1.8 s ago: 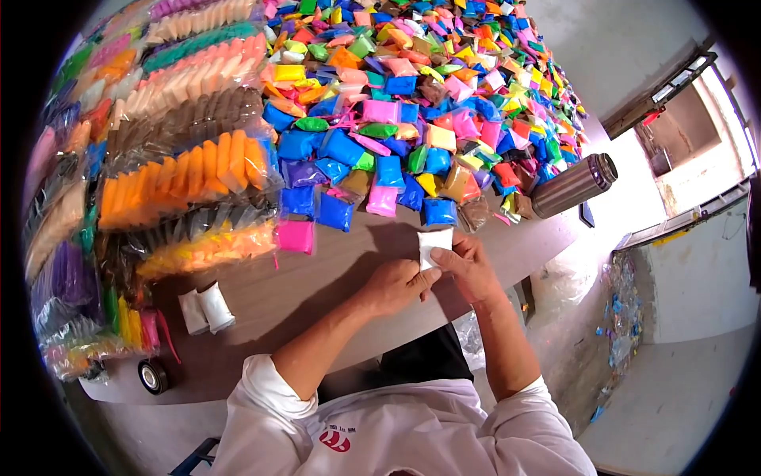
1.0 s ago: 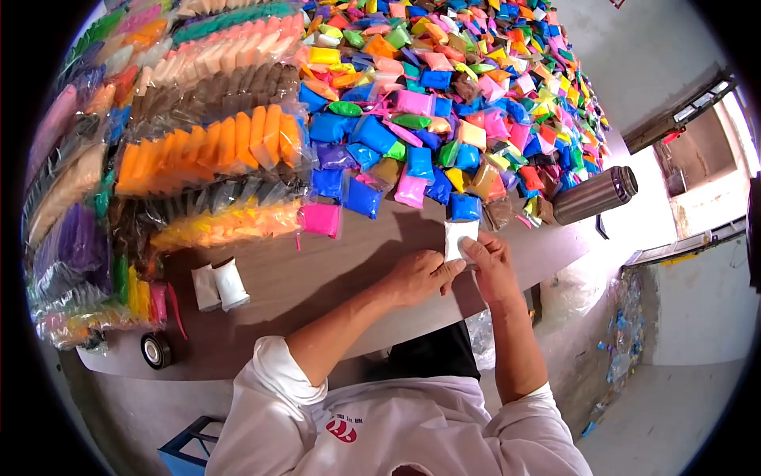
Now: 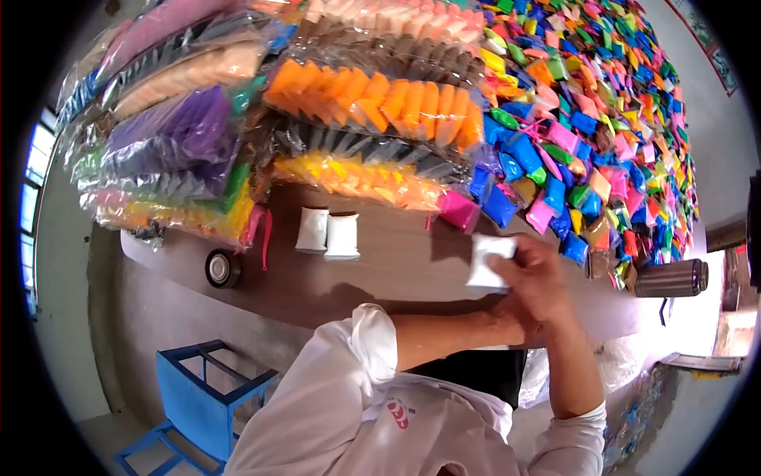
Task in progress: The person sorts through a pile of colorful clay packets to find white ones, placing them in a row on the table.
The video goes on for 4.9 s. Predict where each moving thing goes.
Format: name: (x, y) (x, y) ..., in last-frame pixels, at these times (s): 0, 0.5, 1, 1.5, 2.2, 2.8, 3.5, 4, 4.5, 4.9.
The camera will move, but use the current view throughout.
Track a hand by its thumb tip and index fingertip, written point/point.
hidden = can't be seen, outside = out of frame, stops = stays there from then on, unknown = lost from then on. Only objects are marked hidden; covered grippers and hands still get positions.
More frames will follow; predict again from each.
white clay packet: (490, 262) (373, 236) (368, 244) (373, 244) (381, 242) (361, 231) (371, 237) stops
white clay packet: hidden hidden hidden hidden hidden hidden hidden (565, 97) (555, 266) (561, 293)
left hand: (552, 313)/(553, 313) (529, 296)/(526, 305) (543, 310)/(535, 315) (545, 311)/(539, 314) (547, 318)/(544, 317) (550, 326)/(558, 315) (554, 323)/(547, 317) (564, 290)/(546, 306) (562, 261)/(557, 284) (564, 307)/(557, 297)
right hand: (493, 258)/(495, 254) (371, 235)/(376, 213) (362, 246)/(357, 215) (337, 263)/(329, 227) (375, 265)/(367, 224) (366, 258)/(370, 237) (559, 130)/(559, 123) (578, 105)/(579, 109) (559, 297)/(571, 284) (569, 294)/(567, 284)

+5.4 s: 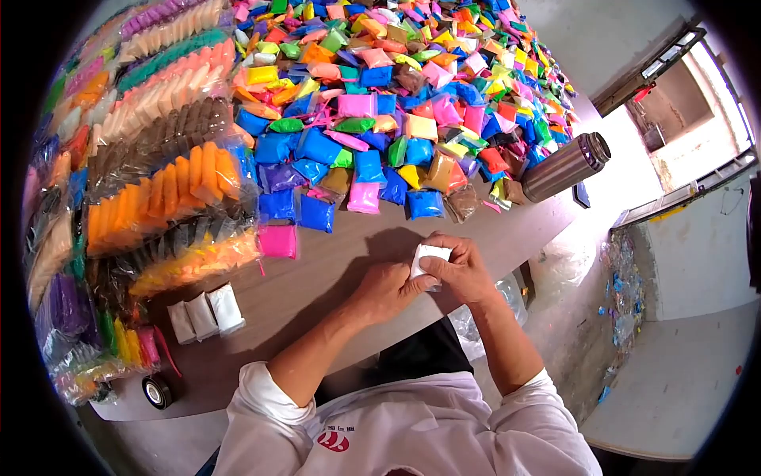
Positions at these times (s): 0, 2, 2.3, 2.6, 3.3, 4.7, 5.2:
white clay packet: (429, 261) (260, 300) (252, 300) stops
white clay packet: hidden hidden hidden hidden hidden (430, 236) (431, 251)
left hand: (432, 281)/(421, 276) (447, 296)/(438, 298) (436, 302)/(430, 296) (438, 298)/(424, 301) (429, 290)/(421, 288) (425, 261)/(419, 264) (430, 272)/(419, 268)
right hand: (423, 261)/(418, 253) (252, 299)/(246, 276) (251, 286)/(254, 275) (286, 86)/(288, 84) (278, 40)/(282, 40) (427, 224)/(421, 224) (428, 252)/(422, 242)

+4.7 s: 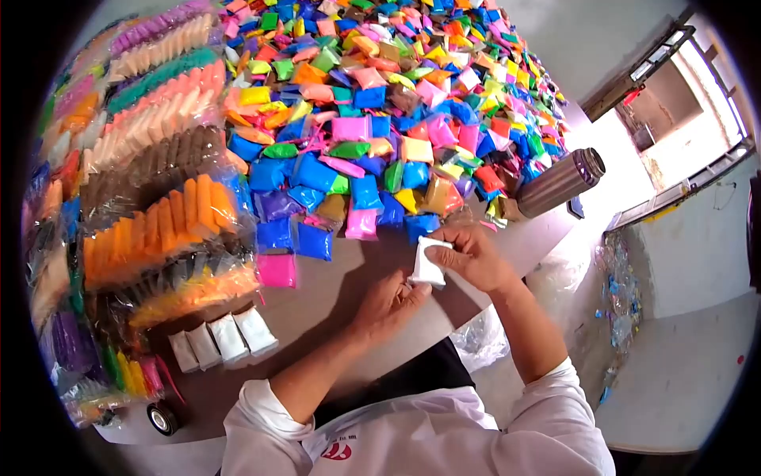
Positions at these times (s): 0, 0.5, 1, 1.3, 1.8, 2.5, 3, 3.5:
white clay packet: (429, 262) (430, 276) (430, 271) (441, 264) (303, 313) (286, 313) stops
left hand: (426, 289)/(419, 290) (430, 297)/(419, 292) (426, 293)/(417, 302) (431, 300)/(418, 309) (437, 316)/(435, 307) (437, 323)/(431, 314) (435, 326)/(433, 312) (437, 320)/(425, 323)
right hand: (427, 253)/(420, 252) (428, 279)/(422, 268) (427, 279)/(420, 273) (438, 263)/(434, 256) (297, 321)/(295, 302) (284, 330)/(281, 310) (285, 311)/(285, 300) (369, 112)/(368, 98)

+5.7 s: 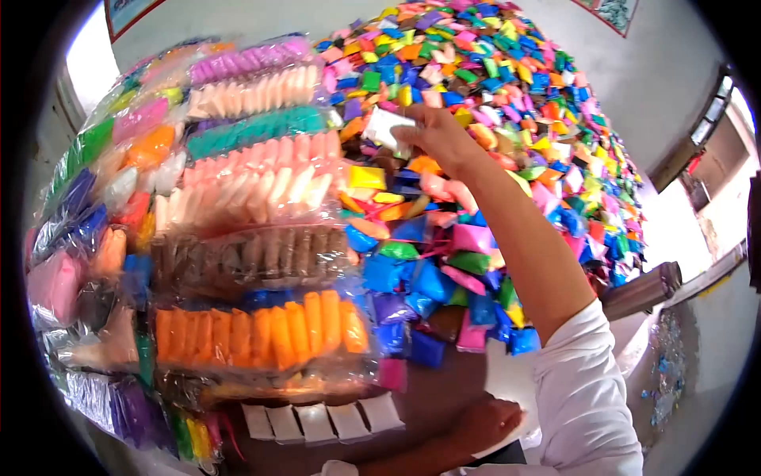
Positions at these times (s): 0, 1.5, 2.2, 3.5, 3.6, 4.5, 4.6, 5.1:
white clay packet: (388, 129) (540, 405) stops
right hand: (394, 130)/(392, 122) (529, 401)/(526, 396) (536, 392)/(531, 388) (534, 398)/(529, 390) (533, 399)/(528, 391) (535, 393)/(531, 388) (532, 394)/(528, 389) (538, 401)/(531, 394)

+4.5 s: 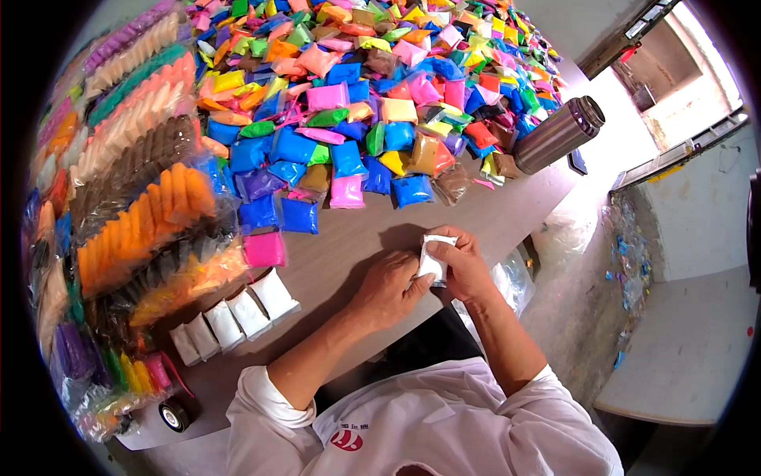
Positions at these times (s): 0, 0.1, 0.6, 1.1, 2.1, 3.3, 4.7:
white clay packet: (435, 258) (435, 257) (434, 255) (449, 238) (299, 289) (302, 280) (302, 280)
left hand: (434, 277)/(423, 272) (431, 277)/(424, 269) (431, 276)/(426, 266) (429, 281)/(416, 282) (427, 295)/(420, 288) (435, 298)/(423, 298) (436, 296)/(427, 295)
right hand: (430, 243)/(426, 238) (429, 245)/(424, 241) (440, 255)/(431, 248) (449, 233)/(442, 226) (302, 295)/(293, 259) (238, 365)/(220, 347) (486, 99)/(496, 83)

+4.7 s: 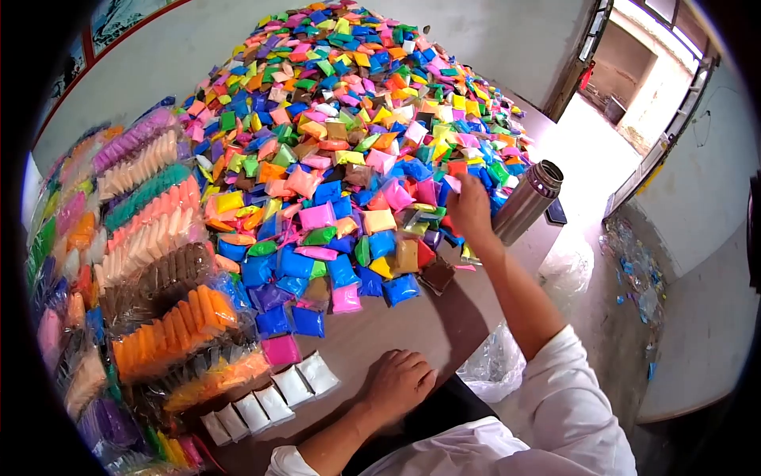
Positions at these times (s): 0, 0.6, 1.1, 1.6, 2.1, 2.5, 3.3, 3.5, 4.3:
white clay packet: hidden (470, 150) (449, 187) (428, 346) stops
left hand: (432, 374)/(425, 374) (430, 376)/(420, 377) (420, 362)/(413, 362) (426, 365)/(420, 364) stops
right hand: (452, 192)/(457, 175) (470, 158)/(473, 145) (460, 185)/(455, 186) (427, 340)/(422, 340) (426, 345)/(419, 344) (435, 345)/(424, 341) (436, 348)/(432, 351) (437, 348)/(433, 350) (434, 331)/(426, 335)

